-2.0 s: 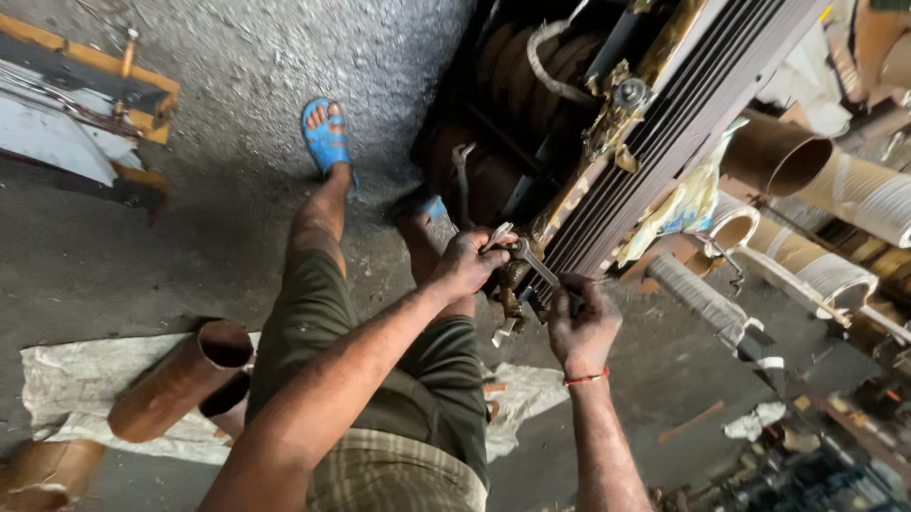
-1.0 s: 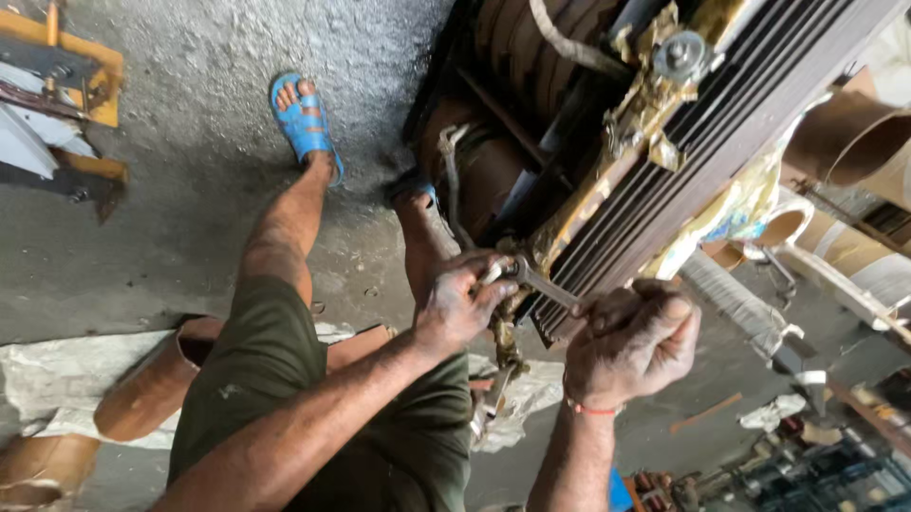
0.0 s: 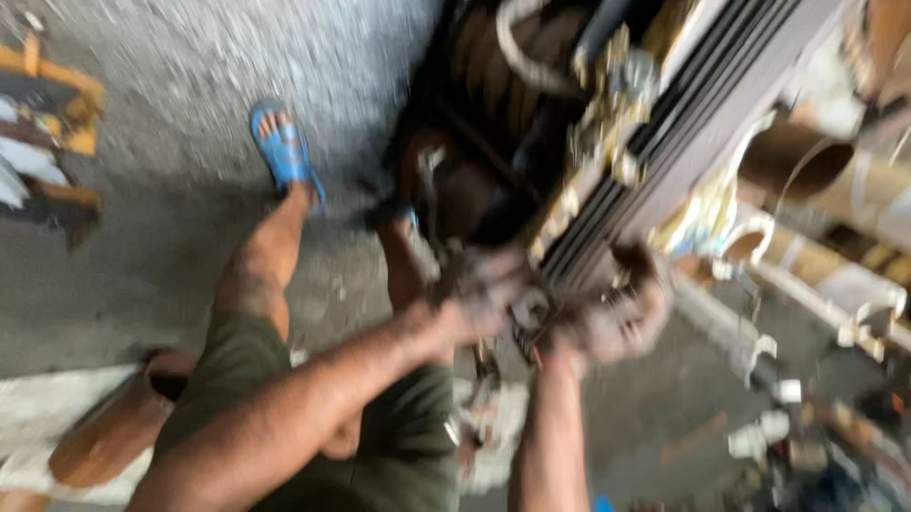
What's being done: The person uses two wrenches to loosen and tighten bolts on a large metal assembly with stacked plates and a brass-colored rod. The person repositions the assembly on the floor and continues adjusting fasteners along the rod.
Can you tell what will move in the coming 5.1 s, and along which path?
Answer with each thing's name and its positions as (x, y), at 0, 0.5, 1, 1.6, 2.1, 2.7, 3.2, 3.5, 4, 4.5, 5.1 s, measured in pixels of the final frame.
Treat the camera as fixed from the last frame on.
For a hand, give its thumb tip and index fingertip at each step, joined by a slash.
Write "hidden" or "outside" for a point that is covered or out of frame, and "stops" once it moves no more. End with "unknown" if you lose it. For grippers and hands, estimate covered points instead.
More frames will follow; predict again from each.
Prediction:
steel open-ended wrench: (572, 302) (557, 255) (509, 252) (469, 251) (551, 328) (522, 275) (550, 303) (514, 332) (562, 171) (551, 339) (611, 334)
steel open-ended wrench: hidden hidden (442, 271) (440, 273) (453, 290) (453, 288) (453, 287) (461, 284) (482, 289) (464, 293) (487, 320)
left hand: (530, 297)/(527, 278) (521, 274)/(517, 270) (482, 275)/(465, 281) (469, 270)/(470, 275) (486, 305)/(487, 283) (493, 306)/(484, 284) (486, 309)/(481, 284) (492, 307)/(489, 289) (487, 296)/(482, 282) (488, 313)/(485, 277) (502, 317)/(496, 314)
right hand: (643, 297)/(644, 256) (627, 197)/(595, 202) (504, 177)/(531, 188) (440, 202)/(455, 171) (580, 331)/(610, 321) (521, 267)/(527, 257) (604, 304)/(612, 286) (548, 361)/(561, 358) (621, 179)/(633, 149) (580, 356)/(608, 352) (671, 324)/(711, 302)

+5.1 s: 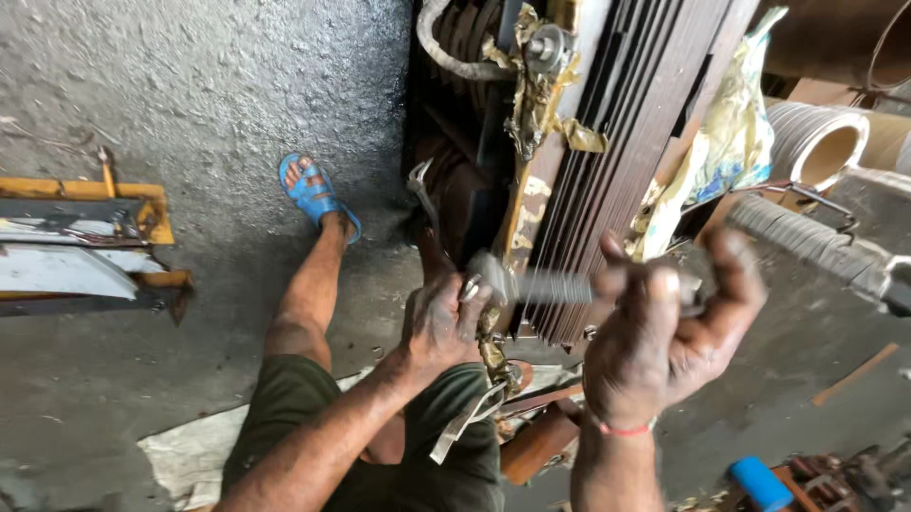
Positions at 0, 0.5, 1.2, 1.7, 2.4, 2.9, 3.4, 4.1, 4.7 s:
steel open-ended wrench: (584, 289) (571, 383) (566, 396) (566, 390) stops
steel open-ended wrench: (468, 292) (505, 356) (485, 358) (500, 366) (513, 377) (506, 361) (500, 351) (506, 373) (506, 376)
left hand: (484, 287)/(478, 284) (526, 348)/(516, 351) (514, 360)/(510, 364) (522, 367)/(523, 368) (535, 375)/(528, 366) (526, 357)/(519, 351) (520, 348)/(514, 350) (527, 377)/(527, 363) (531, 376)/(527, 361)
right hand: (654, 269)/(704, 236) (541, 394)/(552, 349) (537, 409)/(552, 371) (536, 396)/(555, 375) (542, 392)/(556, 376) (544, 391)/(556, 368) stops

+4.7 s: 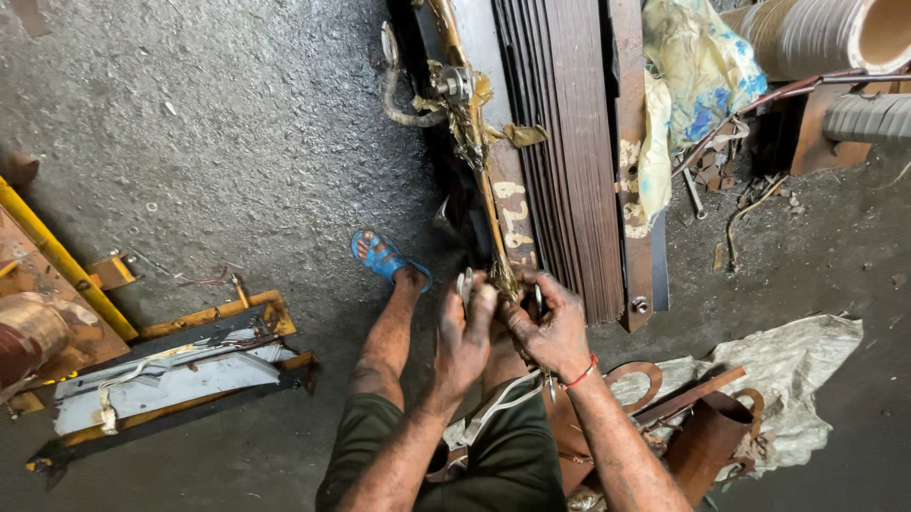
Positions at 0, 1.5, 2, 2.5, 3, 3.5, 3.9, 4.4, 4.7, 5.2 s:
steel open-ended wrench: (538, 300) (536, 299) (536, 294) (529, 297) (534, 295) (533, 300) (532, 305) (532, 311) (539, 319) (495, 317)
steel open-ended wrench: (464, 294) (468, 294) (468, 282) (464, 292) (475, 287) (467, 290) (468, 293) (477, 291) (471, 297) (478, 322)
left hand: (485, 287)/(488, 280) (480, 288)/(489, 286) (485, 281)/(487, 302) (483, 283)/(487, 287) (486, 284)/(492, 295) (487, 300)/(479, 297) (481, 289)/(494, 317) (483, 301)/(477, 295) (484, 303)/(478, 305) (498, 323)/(497, 313)
right hand: (510, 305)/(516, 277) (508, 302)/(515, 295) (509, 303)/(514, 292) (506, 301)/(514, 292) (509, 301)/(518, 291) (505, 304)/(514, 281) (506, 308)/(509, 288) (510, 307)/(511, 284) (513, 316)/(519, 291) (563, 363)/(566, 352)

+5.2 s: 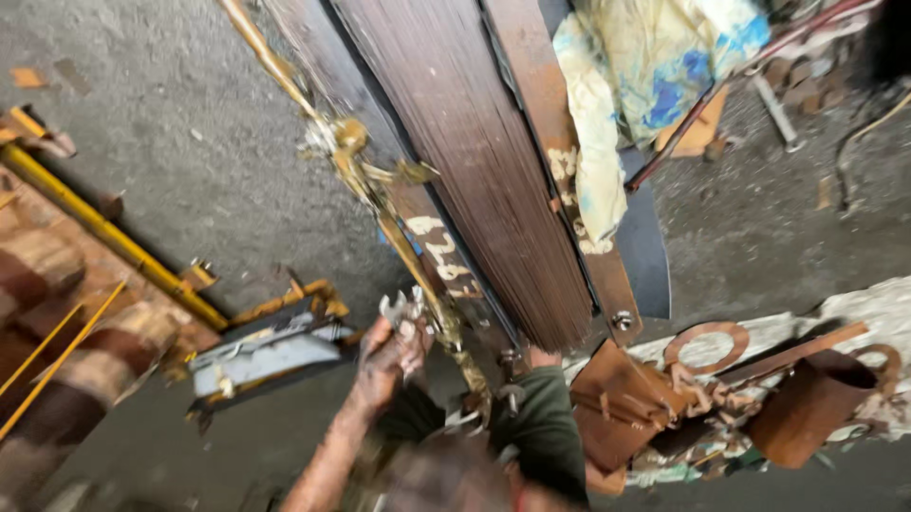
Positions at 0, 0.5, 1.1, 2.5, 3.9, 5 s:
steel open-ended wrench: (416, 316) (421, 311) (369, 292) (540, 372) (455, 331) (457, 333)
steel open-ended wrench: (393, 321) (413, 313) (355, 289) (392, 385) (386, 357) (421, 308)
left hand: (414, 323)/(425, 311) (440, 319)/(431, 300) (407, 296)/(401, 291) (387, 354)/(419, 342) (406, 316)/(416, 310) (422, 313)/(415, 304)
right hand: (489, 376)/(494, 361) (575, 403)/(579, 372) (487, 352)/(473, 317) (562, 391)/(576, 367) (487, 379)/(469, 352) (481, 368)/(470, 339)

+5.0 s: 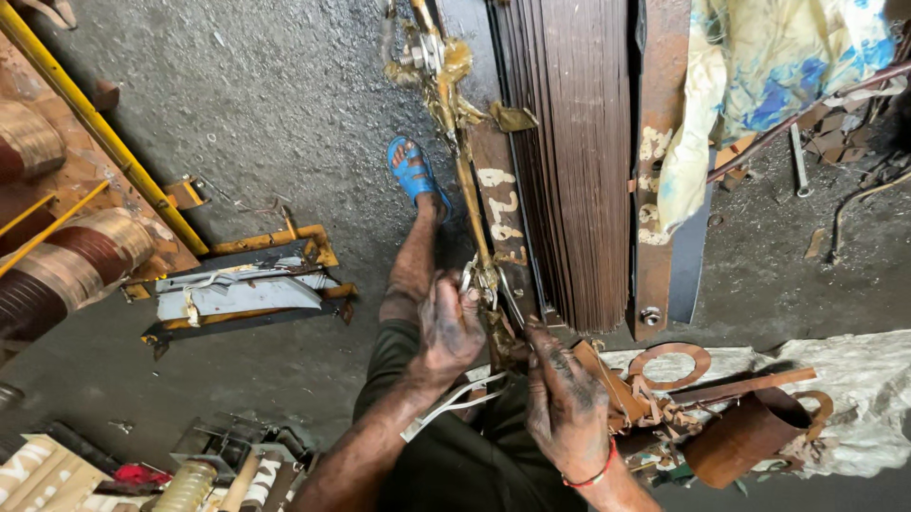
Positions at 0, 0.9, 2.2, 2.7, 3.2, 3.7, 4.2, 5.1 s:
steel open-ended wrench: (520, 319) (514, 315) (517, 321) (507, 312) (506, 314) (516, 324) (509, 312) (498, 314)
steel open-ended wrench: (464, 286) (462, 281) (441, 271) (435, 279) (452, 280) (443, 270) stops
left hand: (466, 291)/(458, 281) (467, 286)/(460, 282) (458, 272)/(462, 275) (454, 273)/(458, 271) (460, 285)/(459, 285) (451, 267)/(460, 299) (461, 293)/(457, 280) (449, 269)/(461, 299)
right hand: (538, 359)/(534, 328) (534, 355)/(527, 319) (546, 372)/(534, 340) (528, 374)/(512, 345) (520, 372)/(506, 335) (542, 375)/(528, 350) (534, 370)/(518, 348) (519, 368)/(501, 345)

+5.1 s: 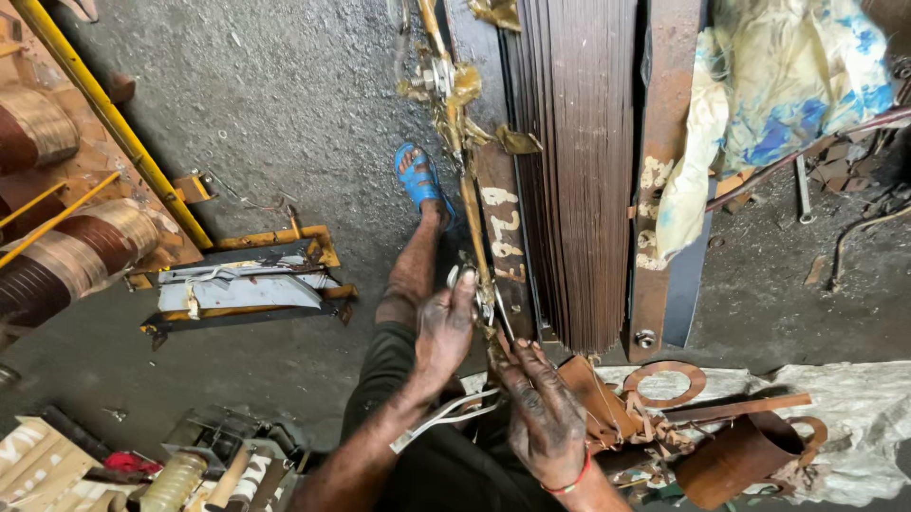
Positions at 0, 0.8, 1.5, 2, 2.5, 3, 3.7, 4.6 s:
steel open-ended wrench: (508, 330) (508, 324) (506, 319) (581, 345) (636, 428) (648, 468) (468, 271) (494, 268)
steel open-ended wrench: (453, 286) (455, 274) (444, 269) (450, 283) (451, 280) (437, 271) (408, 237) (401, 192)
left hand: (459, 282)/(468, 311) (468, 275)/(474, 276) (462, 265)/(472, 268) (478, 298)/(469, 277) (457, 293)/(467, 277) (462, 291)/(460, 282) (436, 254)/(429, 247) (439, 191)/(436, 206)
right hand: (526, 384)/(510, 361) (522, 384)/(505, 356) (526, 389)/(509, 351) (614, 386)/(609, 349) (622, 445)/(609, 406) (571, 482)/(561, 451) (466, 277)/(461, 243) (460, 274)/(480, 262)

